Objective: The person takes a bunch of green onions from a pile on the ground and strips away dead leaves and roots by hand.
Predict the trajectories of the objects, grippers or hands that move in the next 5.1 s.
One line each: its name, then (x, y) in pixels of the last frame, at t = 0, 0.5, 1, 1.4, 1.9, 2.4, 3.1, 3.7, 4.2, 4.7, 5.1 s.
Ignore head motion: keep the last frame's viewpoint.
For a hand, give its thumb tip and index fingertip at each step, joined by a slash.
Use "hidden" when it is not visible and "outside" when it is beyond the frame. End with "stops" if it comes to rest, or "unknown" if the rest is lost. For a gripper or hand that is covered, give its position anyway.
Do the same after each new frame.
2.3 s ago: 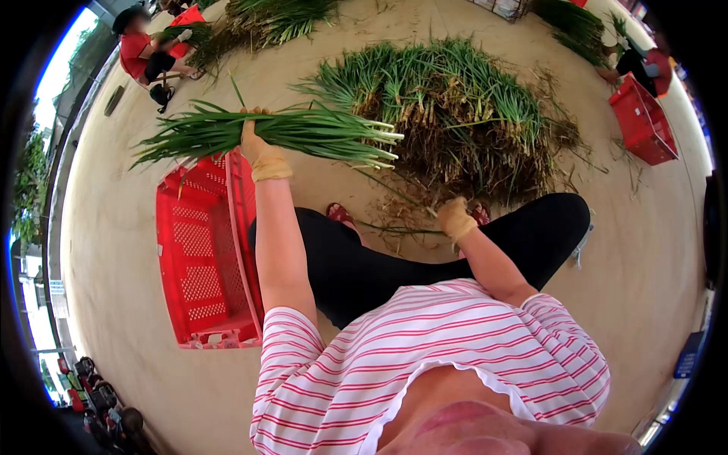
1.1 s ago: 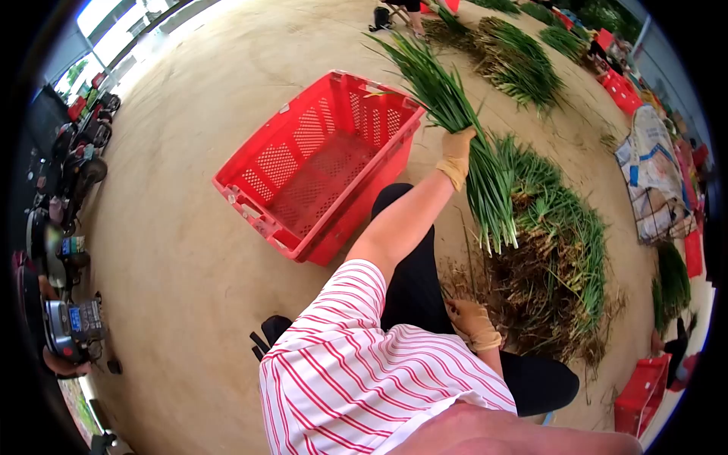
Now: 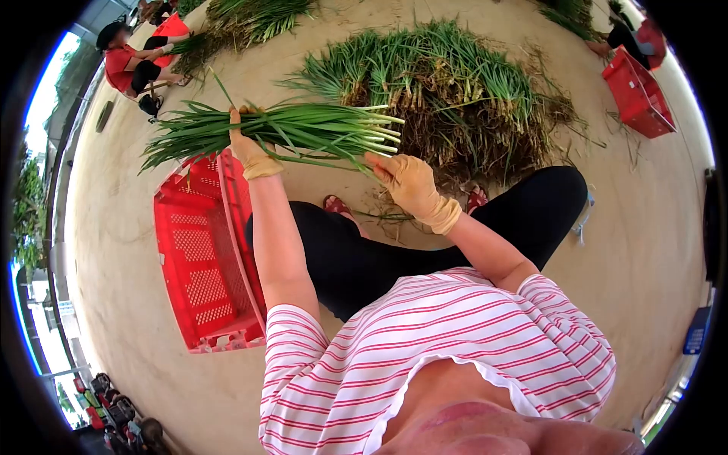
bunch of green onions: (273, 130) (277, 133) (271, 130) (264, 139) (326, 115) (300, 116) (273, 127) (267, 128) (301, 111) (345, 120) (323, 126)
single green onion stalk: (313, 162) (357, 143) (391, 131) (474, 37) (345, 65) hidden hidden hidden hidden hidden hidden
left hand: (234, 112)/(237, 109) (238, 111)/(241, 109) (215, 124)/(221, 122) (204, 129)/(214, 130) (309, 83)/(320, 72) (272, 92)/(285, 83) (242, 105)/(246, 103) (238, 108)/(244, 105) (290, 85)/(298, 84) (339, 77)/(346, 75) (311, 96)/(317, 92)
right hand: (378, 169)/(371, 155) (372, 144)/(369, 138) (454, 140)/(451, 142) (555, 50)/(549, 50) (396, 57)/(396, 59) (389, 122)/(395, 119) (423, 157)/(427, 152) (403, 182)/(404, 175) (375, 170)/(373, 115) (367, 133)/(361, 128) (378, 147)/(369, 131)

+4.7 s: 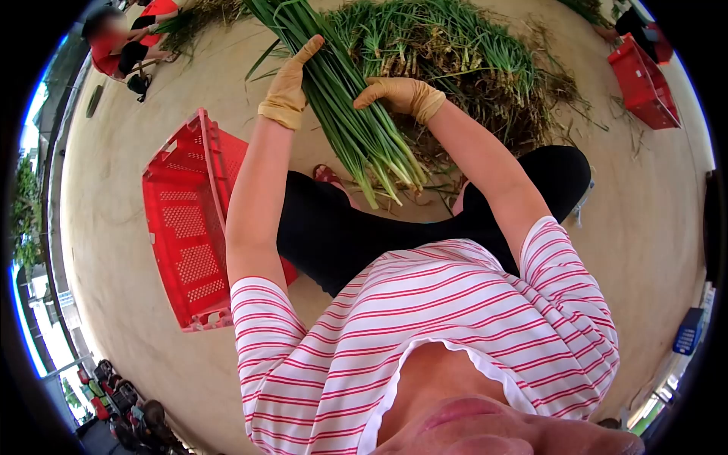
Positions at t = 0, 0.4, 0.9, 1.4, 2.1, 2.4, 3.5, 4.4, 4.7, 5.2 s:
bunch of green onions: (330, 85) (308, 94) (292, 90) (278, 91) (275, 98) (272, 97) (280, 93) (378, 91) (372, 85) (376, 99)
left hand: (323, 41)/(331, 39) (295, 63)/(302, 58) (275, 63)/(281, 58) (252, 69)/(256, 65) (247, 73)/(249, 68) (247, 72)/(248, 68) (253, 75)/(258, 68) (322, 51)/(314, 40) (350, 151)/(355, 134) (392, 156)/(399, 144)
right hand: (353, 99)/(347, 94) (364, 114)/(355, 96) (374, 153)/(375, 144) (402, 146)/(409, 133) (374, 136)/(379, 126) (372, 137)/(376, 129) (345, 98)/(348, 97) (375, 102)/(358, 97) (369, 100)/(354, 100) (383, 129)/(373, 120)

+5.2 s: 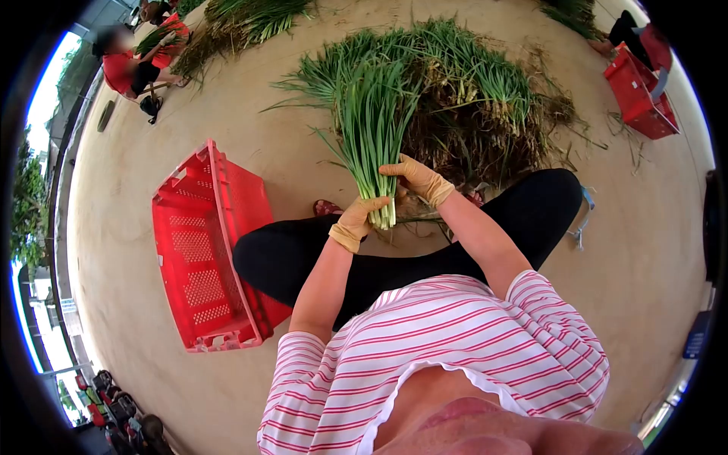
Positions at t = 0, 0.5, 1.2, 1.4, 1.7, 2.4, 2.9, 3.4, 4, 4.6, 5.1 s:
bunch of green onions: (373, 139) (358, 139) (344, 139) (346, 141) (348, 139) (342, 136) (352, 121) (346, 122) (355, 119) (308, 124) (315, 130)
left hand: (388, 194)/(395, 181) (381, 206)/(386, 192) (377, 197)/(379, 187) (379, 199)/(379, 189) (382, 199)/(384, 191) (382, 194)/(380, 188) (387, 196)/(388, 186) (384, 198)/(383, 192) (384, 199)/(384, 193) (318, 225)/(320, 216) (321, 230)/(322, 219)
right hand: (379, 168)/(371, 158) (412, 94)/(411, 97) (429, 91)/(436, 82) (377, 114)/(371, 107) (346, 147)/(352, 146) (384, 143)/(385, 142) (383, 129)/(371, 129) (400, 54)/(392, 46) (431, 45)/(419, 50) (441, 47)/(427, 41) (436, 50)/(425, 51)

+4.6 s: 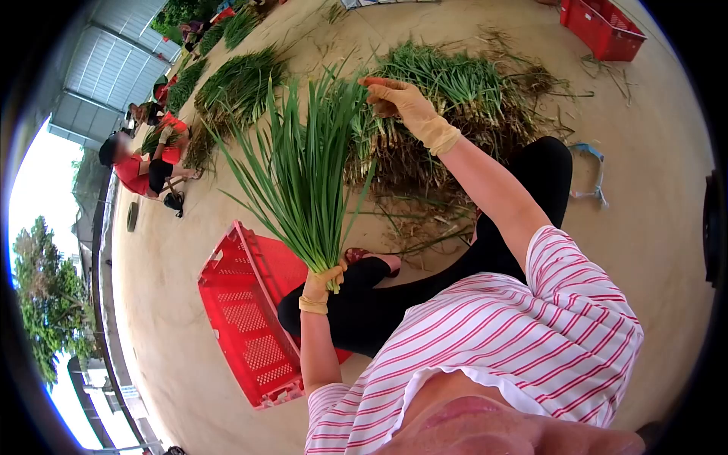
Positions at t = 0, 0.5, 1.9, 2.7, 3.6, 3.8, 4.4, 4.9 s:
bunch of green onions: (305, 188) (313, 190) (324, 192) (333, 189) (333, 199) stops
left hand: (339, 269)/(339, 260) (343, 272)/(342, 263) (347, 273)/(346, 264) (353, 276)/(352, 268) stops
right hand: (375, 85)/(365, 84) (376, 88)/(369, 92) (357, 92)/(351, 105) (326, 69)/(324, 78) (317, 119)/(330, 128) (315, 124)/(323, 131) (317, 112)/(320, 120) (325, 58)/(323, 56)

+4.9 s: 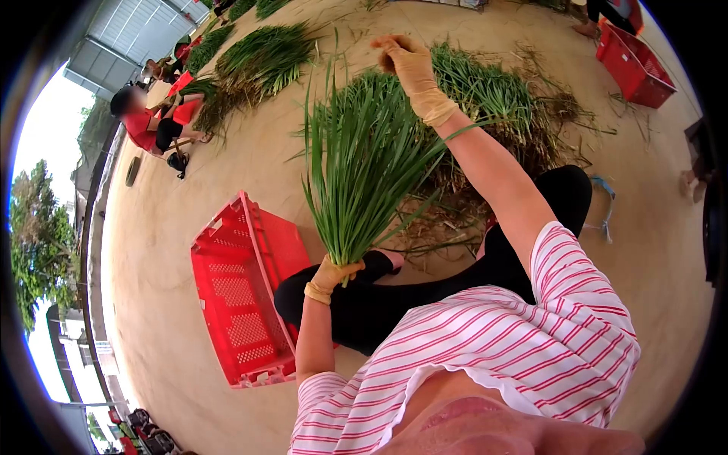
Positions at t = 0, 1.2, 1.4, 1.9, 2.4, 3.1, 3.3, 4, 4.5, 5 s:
bunch of green onions: (353, 182) (345, 150) (367, 158) (368, 163) (399, 157) (388, 163) (368, 165) (356, 178) (366, 176) (349, 177)
left hand: (361, 264)/(360, 261) (365, 208)/(326, 186) (376, 195)/(376, 183) (390, 187)/(392, 166) (419, 202)/(423, 183) (408, 189)/(408, 166) (390, 167)/(389, 156) (363, 175)/(371, 158) (378, 177)/(378, 162) (371, 184)/(368, 174)
right hand: (382, 40)/(378, 38) (336, 177)/(333, 183) (387, 199)/(380, 193) (410, 193)/(413, 186) (412, 128)/(406, 109) (417, 126)/(435, 81) (401, 211)/(405, 171) (413, 226)/(408, 216) (419, 238)/(407, 228) (412, 239)/(401, 226)

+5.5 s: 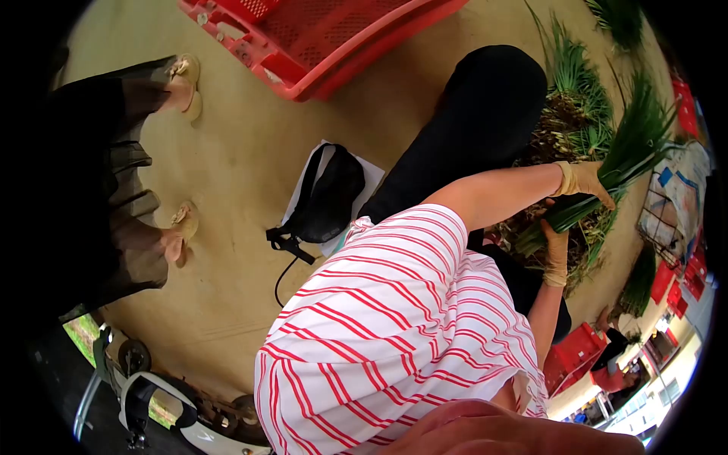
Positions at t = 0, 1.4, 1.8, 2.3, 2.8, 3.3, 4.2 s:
bunch of green onions: (603, 180) (599, 232) (598, 213) (603, 201) (590, 216) (588, 224) (586, 227)
left hand: (611, 210)/(616, 184) (579, 255)/(576, 247) (573, 237)/(575, 232) (605, 223)/(604, 215) (569, 235)/(571, 230) (568, 242)/(569, 236) (565, 246)/(566, 240)
right hand: (543, 218)/(548, 199) (622, 269)/(620, 268) (625, 282)/(622, 268) (556, 223)/(551, 206) (635, 284)/(638, 275) (635, 296)/(633, 285) (616, 250)/(622, 252)

